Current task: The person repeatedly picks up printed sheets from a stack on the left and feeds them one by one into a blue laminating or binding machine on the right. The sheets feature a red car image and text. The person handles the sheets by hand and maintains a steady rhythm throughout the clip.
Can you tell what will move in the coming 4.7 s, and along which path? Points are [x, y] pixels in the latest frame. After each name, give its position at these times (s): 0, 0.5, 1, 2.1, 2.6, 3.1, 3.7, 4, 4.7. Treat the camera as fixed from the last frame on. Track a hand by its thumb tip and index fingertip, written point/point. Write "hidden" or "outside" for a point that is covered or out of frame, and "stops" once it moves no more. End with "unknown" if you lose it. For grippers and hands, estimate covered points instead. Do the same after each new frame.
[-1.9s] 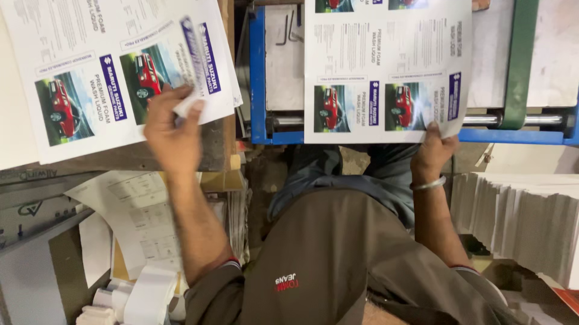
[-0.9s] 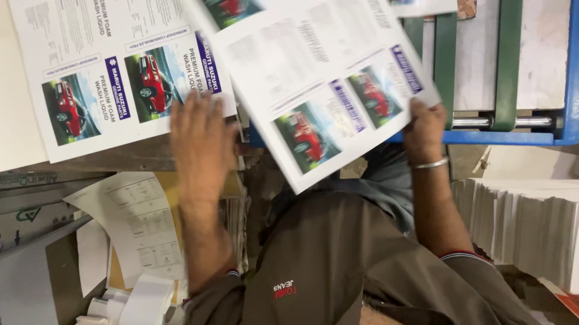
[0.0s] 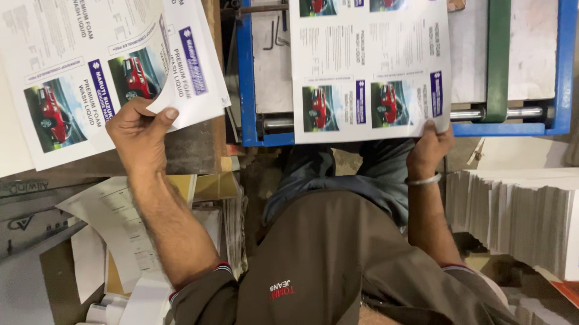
printed sheet with red car images: [371, 52] [361, 22] [361, 22] hidden hidden hidden hidden hidden hidden
printed sheet with red car images: [95, 59] [35, 106] [307, 62] [361, 41] [356, 14] hidden hidden hidden hidden
printed sheet with red car images: hidden [157, 74] [157, 74] [82, 85] [103, 100] [350, 40] [363, 53] [363, 42] outside
printed sheet with red car images: hidden hidden hidden hidden hidden [85, 93] [92, 70] [57, 76] [212, 69]
left hand: [174, 107]/[161, 109] [108, 93]/[101, 92] [239, 125]/[217, 96] [178, 113]/[170, 114] [206, 91]/[211, 76] [195, 121]/[184, 108] [178, 121]/[172, 114] [118, 103]/[107, 94] [297, 142]/[287, 112]
right hand: [429, 122]/[433, 110] [379, 99]/[370, 92] [386, 76]/[388, 65] [419, 104]/[410, 102] [350, 106]/[337, 89] [418, 73]/[423, 60] [429, 125]/[434, 113] [434, 89]/[430, 87] [336, 92]/[338, 71]

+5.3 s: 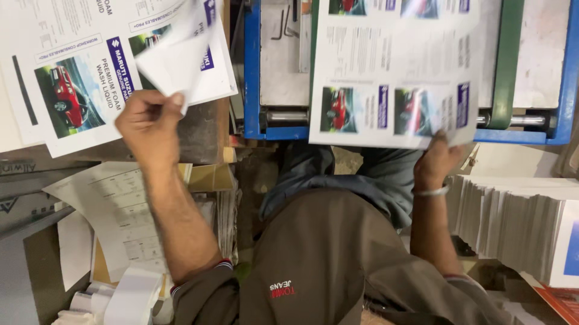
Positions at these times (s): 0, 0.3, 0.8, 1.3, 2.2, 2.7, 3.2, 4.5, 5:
printed sheet with red car images: [396, 54] [384, 53] [361, 23] [361, 23] hidden hidden hidden hidden hidden
printed sheet with red car images: [109, 59] [76, 47] [102, 85] [27, 113] [384, 47] [391, 31] [391, 31] hidden hidden
printed sheet with red car images: hidden [178, 73] [178, 73] [178, 73] [112, 63] [121, 75] [260, 70] [343, 54] [343, 54]
printed sheet with red car images: hidden hidden hidden hidden hidden [13, 94] [115, 92] [99, 94] [332, 64]
left hand: [177, 94]/[168, 98] [100, 95]/[97, 104] [179, 92]/[165, 99] [187, 60]/[194, 51] [188, 116]/[185, 98] [204, 113]/[197, 116] [235, 100]/[236, 91] [186, 92]/[185, 80] [268, 100]/[249, 74]
right hand: [441, 130]/[450, 118] [424, 126]/[429, 115] [404, 105]/[397, 100] [343, 100]/[328, 80] [434, 111]/[440, 100] [400, 82]/[394, 76] [339, 81]/[338, 70] [393, 103]/[385, 96] [387, 79]/[397, 55]

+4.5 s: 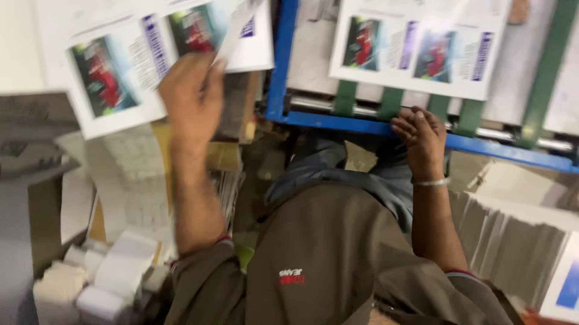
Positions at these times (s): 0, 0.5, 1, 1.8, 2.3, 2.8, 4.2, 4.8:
printed sheet with red car images: [140, 54] [368, 61] [418, 61] [413, 45] [458, 12] hidden hidden hidden
printed sheet with red car images: [249, 41] [249, 41] [141, 35] [150, 6] [287, 41] [436, 38] [456, 20] hidden
printed sheet with red car images: hidden hidden hidden hidden outside outside [298, 36] [427, 62]
printed sheet with red car images: hidden hidden hidden hidden hidden hidden [108, 7] outside
left hand: [222, 67]/[223, 54] [300, 87]/[285, 58] [220, 48]/[206, 54] [214, 56]/[208, 41] [341, 126]/[338, 88] [231, 47]/[223, 48] [331, 126]/[325, 87] [221, 44]/[204, 51]
right hand: [420, 109]/[412, 102] [420, 84]/[434, 62] [448, 143]/[465, 130] [444, 102]/[438, 99] [384, 84]/[374, 74] [474, 120]/[478, 110] [393, 94]/[390, 78] [465, 146]/[472, 135]

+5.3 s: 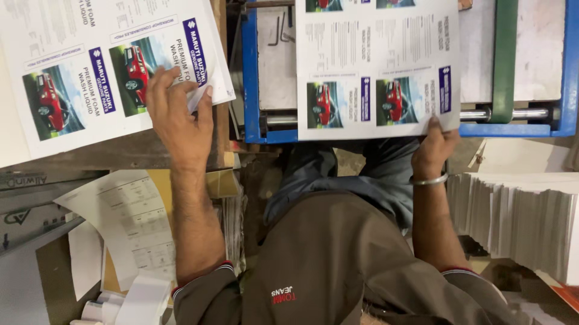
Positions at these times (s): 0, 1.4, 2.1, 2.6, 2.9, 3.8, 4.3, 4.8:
printed sheet with red car images: [109, 59] [396, 50] [374, 38] [377, 4] [377, 4] hidden hidden hidden
printed sheet with red car images: hidden [114, 69] [106, 47] [137, 78] [284, 59] [378, 45] [368, 23] hidden
printed sheet with red car images: hidden hidden hidden hidden [88, 84] [107, 41] [109, 47] [356, 40]
left hand: [205, 91]/[194, 87] [380, 214]/[376, 167] [199, 116]/[199, 109] [237, 85]/[244, 77] [288, 133]/[270, 100] [185, 99]/[178, 92] [186, 98]/[188, 74] [219, 110]/[204, 89]
right hand: [433, 118]/[434, 111] [456, 116]/[463, 104] [434, 88]/[438, 76] [366, 98]/[356, 83] [381, 74]/[378, 66] [437, 118]/[439, 109] [362, 104]/[354, 89] [422, 81]/[430, 72]

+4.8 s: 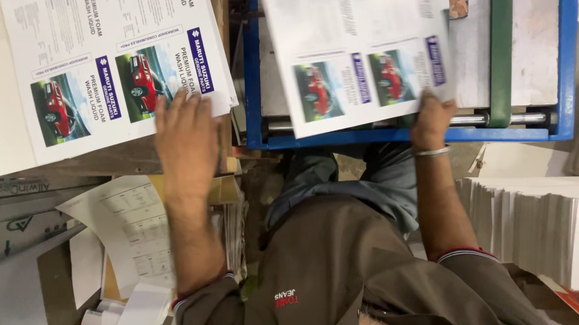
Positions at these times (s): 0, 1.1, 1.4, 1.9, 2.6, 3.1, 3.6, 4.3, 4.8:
printed sheet with red car images: [362, 50] [377, 46] [379, 31] hidden hidden hidden hidden hidden hidden
printed sheet with red car images: [113, 59] [118, 57] [156, 64] [369, 49] [374, 69] [378, 40] [378, 40] hidden hidden
printed sheet with red car images: hidden hidden [44, 82] [44, 82] [114, 57] [97, 57] [317, 53] [377, 78] [374, 46]
printed sheet with red car images: hidden hidden hidden hidden hidden [195, 54] [195, 54] [104, 58] [114, 56]
left hand: [228, 118]/[214, 98] [196, 101]/[186, 92] [237, 107]/[237, 97] [230, 111]/[215, 94] [203, 99]/[196, 95] [168, 93]/[168, 85] [284, 133]/[269, 103] [182, 94]/[171, 92] [200, 99]/[187, 89]
right hand: [426, 90]/[435, 82] [431, 100]/[427, 97] [368, 115]/[357, 100] [432, 90]/[438, 85] [433, 144]/[433, 136] [405, 114]/[399, 108] [392, 90]/[396, 76] [430, 152]/[436, 142] [430, 108]/[424, 107]

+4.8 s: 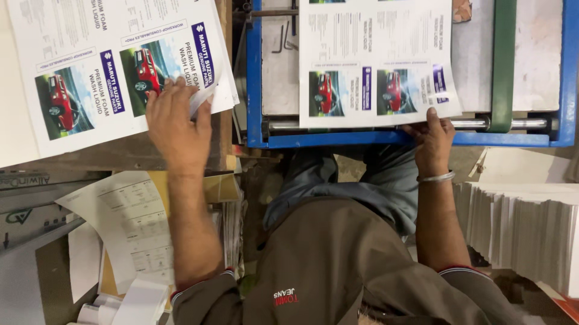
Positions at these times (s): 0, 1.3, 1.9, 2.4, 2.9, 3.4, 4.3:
printed sheet with red car images: [118, 54] [393, 65] [378, 46] [394, 26] hidden hidden hidden
printed sheet with red car images: hidden [96, 56] [123, 52] [238, 70] [383, 48] [375, 76] [391, 24]
printed sheet with red car images: hidden [202, 51] [202, 51] [202, 51] [119, 67] [112, 61] [247, 65]
left hand: [202, 100]/[189, 89] [174, 91]/[167, 102] [196, 96]/[186, 85] [315, 132]/[314, 104] [203, 102]/[200, 94] [189, 97]/[180, 97] [316, 136]/[315, 110]
right hand: [430, 112]/[424, 111] [450, 143]/[452, 133] [436, 115]/[433, 107] [344, 113]/[336, 91] [443, 101]/[445, 93] [434, 150]/[436, 139] [341, 109]/[335, 90]

